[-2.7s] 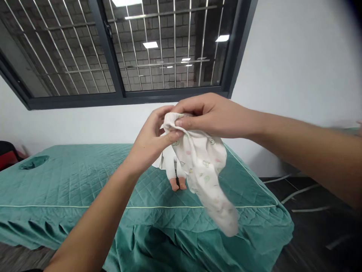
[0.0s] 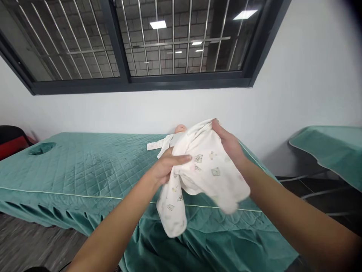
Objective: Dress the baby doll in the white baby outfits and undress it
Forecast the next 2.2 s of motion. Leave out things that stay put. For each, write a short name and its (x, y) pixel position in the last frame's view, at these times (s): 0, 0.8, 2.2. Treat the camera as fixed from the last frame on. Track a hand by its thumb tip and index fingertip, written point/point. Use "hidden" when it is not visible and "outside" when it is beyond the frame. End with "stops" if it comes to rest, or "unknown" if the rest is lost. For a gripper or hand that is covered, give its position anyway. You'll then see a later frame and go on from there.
white patterned baby pants: (201, 168) (185, 190) (186, 166)
left hand: (191, 155)/(195, 148) (188, 171)/(185, 170) (183, 153)/(184, 149)
right hand: (212, 120)/(194, 128) (194, 178)/(195, 180) (194, 156)/(193, 157)

